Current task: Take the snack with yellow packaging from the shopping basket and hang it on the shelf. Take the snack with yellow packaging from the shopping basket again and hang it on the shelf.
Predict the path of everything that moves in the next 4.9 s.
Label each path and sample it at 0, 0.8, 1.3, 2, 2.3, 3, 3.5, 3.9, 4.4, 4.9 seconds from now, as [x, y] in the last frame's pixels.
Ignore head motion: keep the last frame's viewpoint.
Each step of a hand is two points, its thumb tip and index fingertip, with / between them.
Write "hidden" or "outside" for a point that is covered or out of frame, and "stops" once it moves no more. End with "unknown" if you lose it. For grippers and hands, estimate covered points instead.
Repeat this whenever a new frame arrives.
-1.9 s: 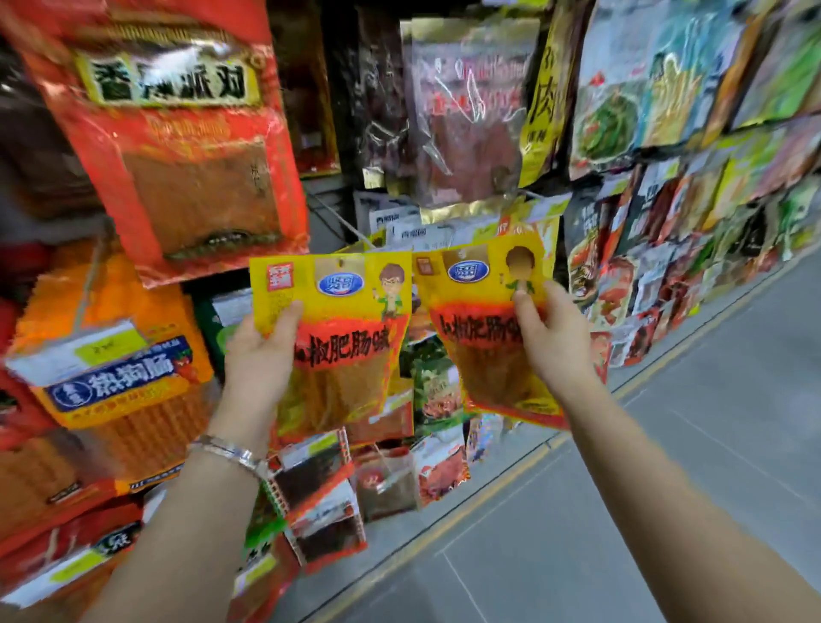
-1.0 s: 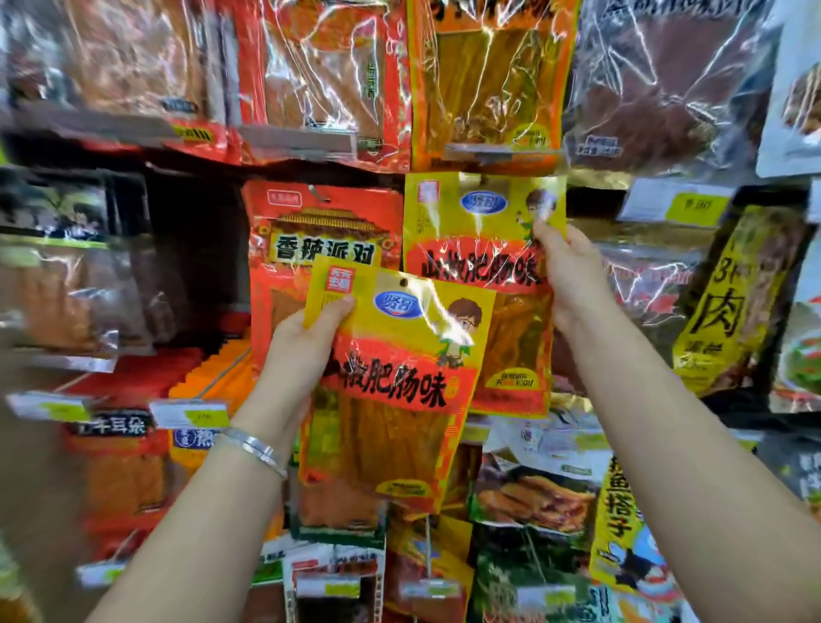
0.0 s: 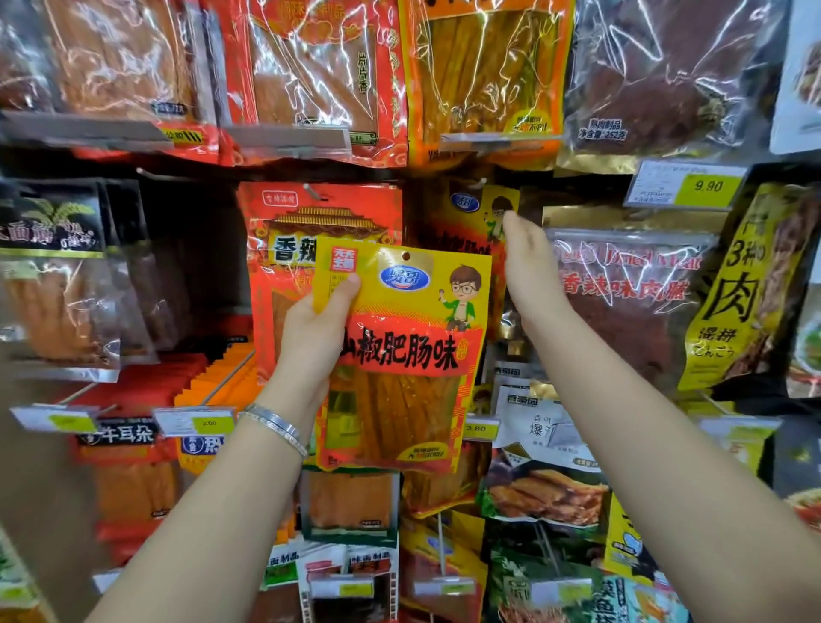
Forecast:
yellow snack packet: [398, 356] [480, 283] [480, 289] [464, 263] [458, 262] stops
left hand: [355, 270]/[367, 281] [456, 201]/[440, 129] [451, 207]/[439, 137] [429, 248]/[431, 199] [393, 428]/[413, 417] outside unknown
right hand: [509, 210]/[502, 214] [514, 176]/[519, 187] [509, 187]/[515, 192] [494, 255]/[515, 230] [469, 412]/[474, 409] outside outside outside outside outside

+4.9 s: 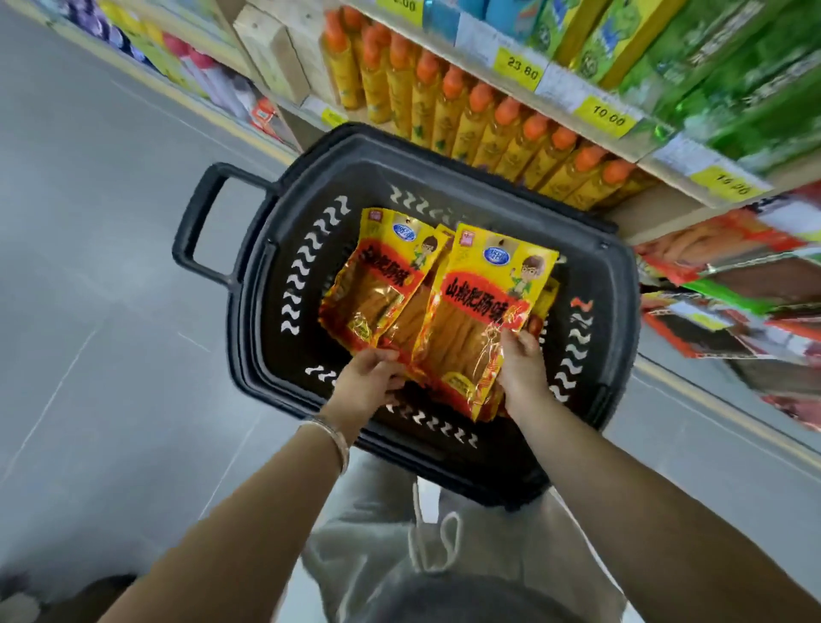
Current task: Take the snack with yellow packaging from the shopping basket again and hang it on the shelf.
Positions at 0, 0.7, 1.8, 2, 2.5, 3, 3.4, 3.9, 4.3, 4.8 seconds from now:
yellow snack packet: [477, 319] [386, 306] [414, 310] [529, 332] [760, 608] outside outside hidden hidden hidden
yellow snack packet: [413, 315] [483, 336] [557, 381] [779, 544] outside outside outside hidden hidden hidden
left hand: [391, 359]/[398, 357] [366, 294]/[363, 304] [379, 252]/[393, 255] [520, 273]/[495, 265] [748, 576]/[769, 594] outside outside unknown
right hand: [504, 327]/[501, 330] [496, 332]/[501, 327] [619, 384]/[595, 373] outside/[782, 520] outside outside unknown

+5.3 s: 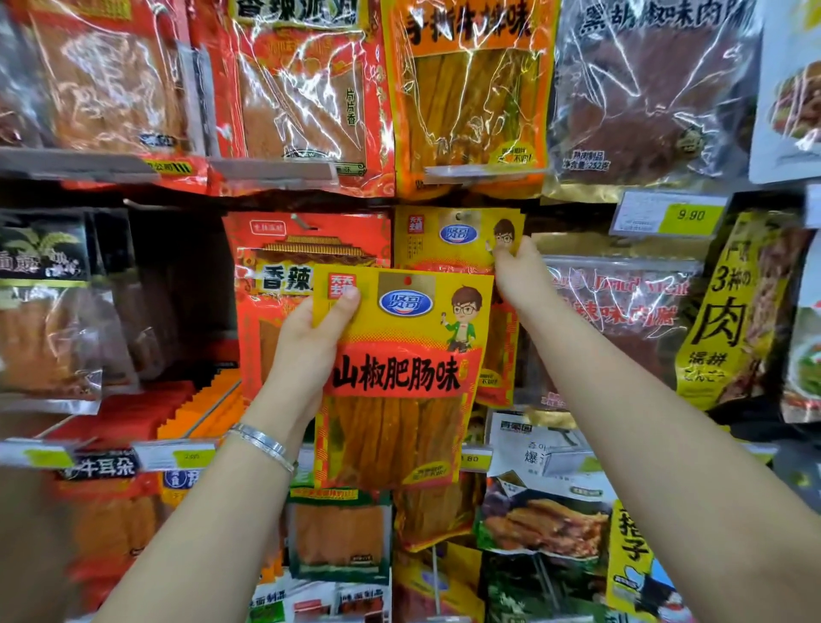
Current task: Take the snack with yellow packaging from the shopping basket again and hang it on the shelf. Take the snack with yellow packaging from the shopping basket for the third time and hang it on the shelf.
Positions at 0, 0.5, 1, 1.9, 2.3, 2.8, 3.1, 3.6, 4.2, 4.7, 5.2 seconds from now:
yellow snack packet: [395, 378] [430, 350] [473, 306] [466, 301] [459, 302] [441, 293] [441, 293] hidden hidden hidden hidden
yellow snack packet: [464, 263] [462, 220] hidden hidden hidden hidden hidden hidden hidden hidden hidden
left hand: [355, 284]/[365, 287] [378, 254]/[388, 257] [432, 227]/[427, 164] [438, 244]/[427, 172] [433, 244]/[428, 175] [369, 449]/[384, 427] outside unknown
right hand: [499, 239]/[496, 244] [507, 228]/[475, 248] [516, 200]/[512, 211] [489, 254]/[523, 240] [475, 256]/[531, 228] [474, 455]/[473, 455] outside outside outside outside outside

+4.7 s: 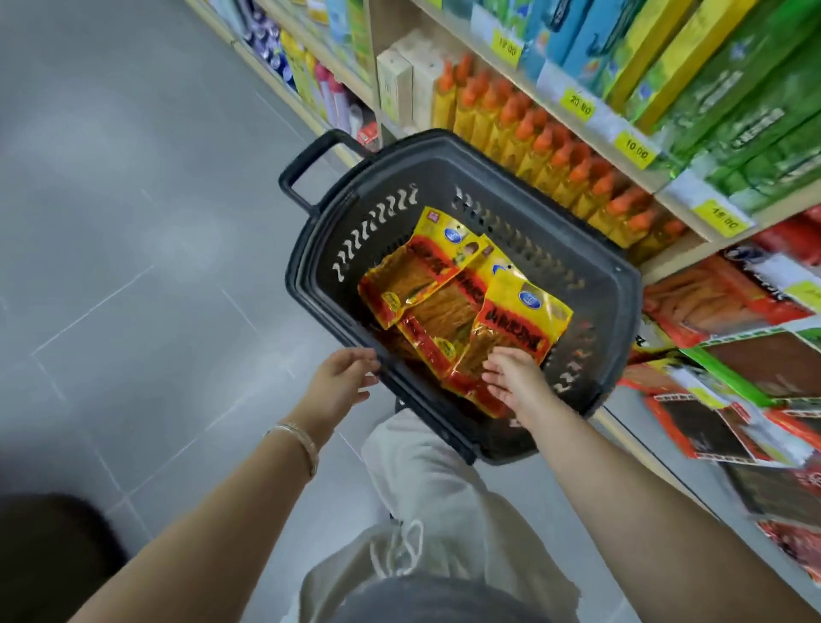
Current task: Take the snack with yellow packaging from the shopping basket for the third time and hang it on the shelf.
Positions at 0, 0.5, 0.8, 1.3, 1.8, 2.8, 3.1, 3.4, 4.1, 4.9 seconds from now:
yellow snack packet: [509, 340] [507, 342] [465, 321] [465, 323] [457, 272] [397, 279] [404, 267] [417, 259] [601, 553] outside
yellow snack packet: [452, 315] [452, 315] [452, 315] [452, 315] [452, 315] [475, 306] [502, 301] [563, 325] outside outside
left hand: [362, 361]/[376, 356] [393, 284]/[400, 286] [396, 277]/[402, 279] [395, 275]/[401, 275] [436, 257]/[427, 276] [402, 250]/[392, 264] [392, 215]/[384, 249] [405, 204]/[407, 221] [622, 549]/[621, 546] outside
right hand: [490, 355]/[488, 348] [496, 337]/[522, 366] [456, 316]/[476, 340] [489, 337]/[480, 345] [487, 285]/[485, 285] [479, 311]/[489, 312] [527, 299]/[523, 312] [591, 325]/[587, 323] outside outside

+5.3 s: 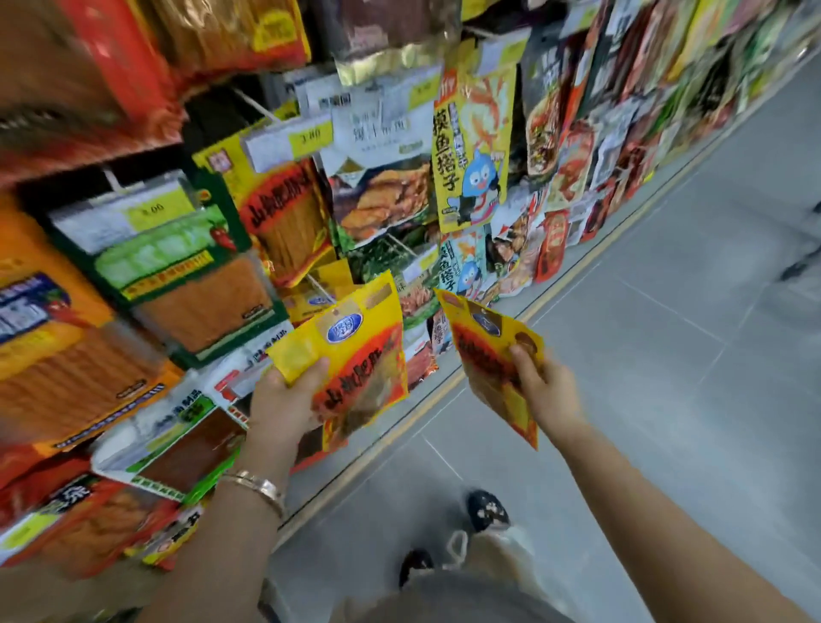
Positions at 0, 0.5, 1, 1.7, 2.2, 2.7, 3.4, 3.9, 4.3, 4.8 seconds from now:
yellow snack packet: [349, 366] [278, 196] outside [169, 4] [170, 11] outside outside outside outside outside
yellow snack packet: [490, 364] [414, 129] outside outside outside outside outside hidden hidden hidden
left hand: [324, 355]/[326, 357] [140, 64]/[164, 65] outside outside outside outside outside outside outside outside
right hand: [511, 346]/[507, 365] [401, 29]/[403, 70] outside outside outside outside outside outside outside outside

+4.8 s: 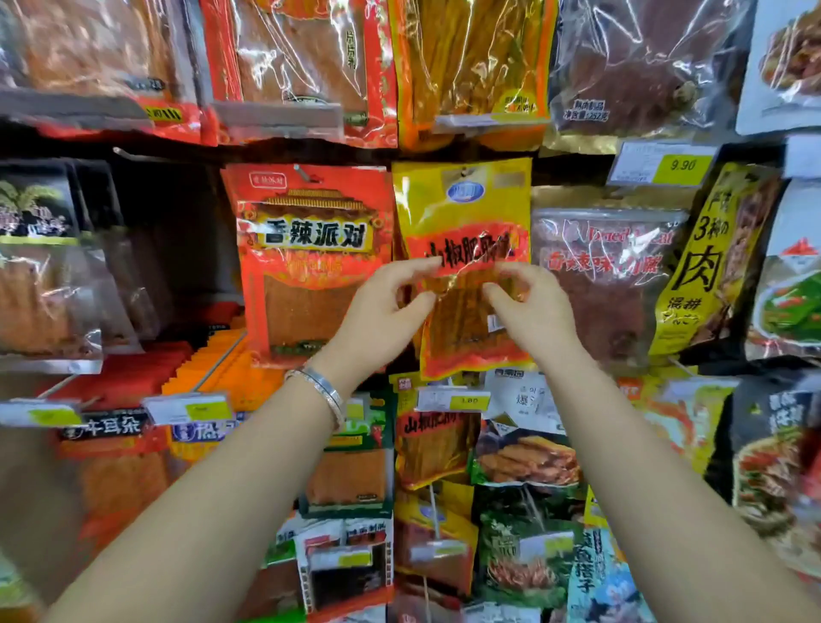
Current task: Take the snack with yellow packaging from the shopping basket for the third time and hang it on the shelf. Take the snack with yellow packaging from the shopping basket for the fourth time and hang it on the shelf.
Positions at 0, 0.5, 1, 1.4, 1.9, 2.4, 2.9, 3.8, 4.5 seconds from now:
left hand: [432, 291]/[448, 256] outside unknown
right hand: [484, 282]/[495, 261] outside outside outside outside outside outside outside outside

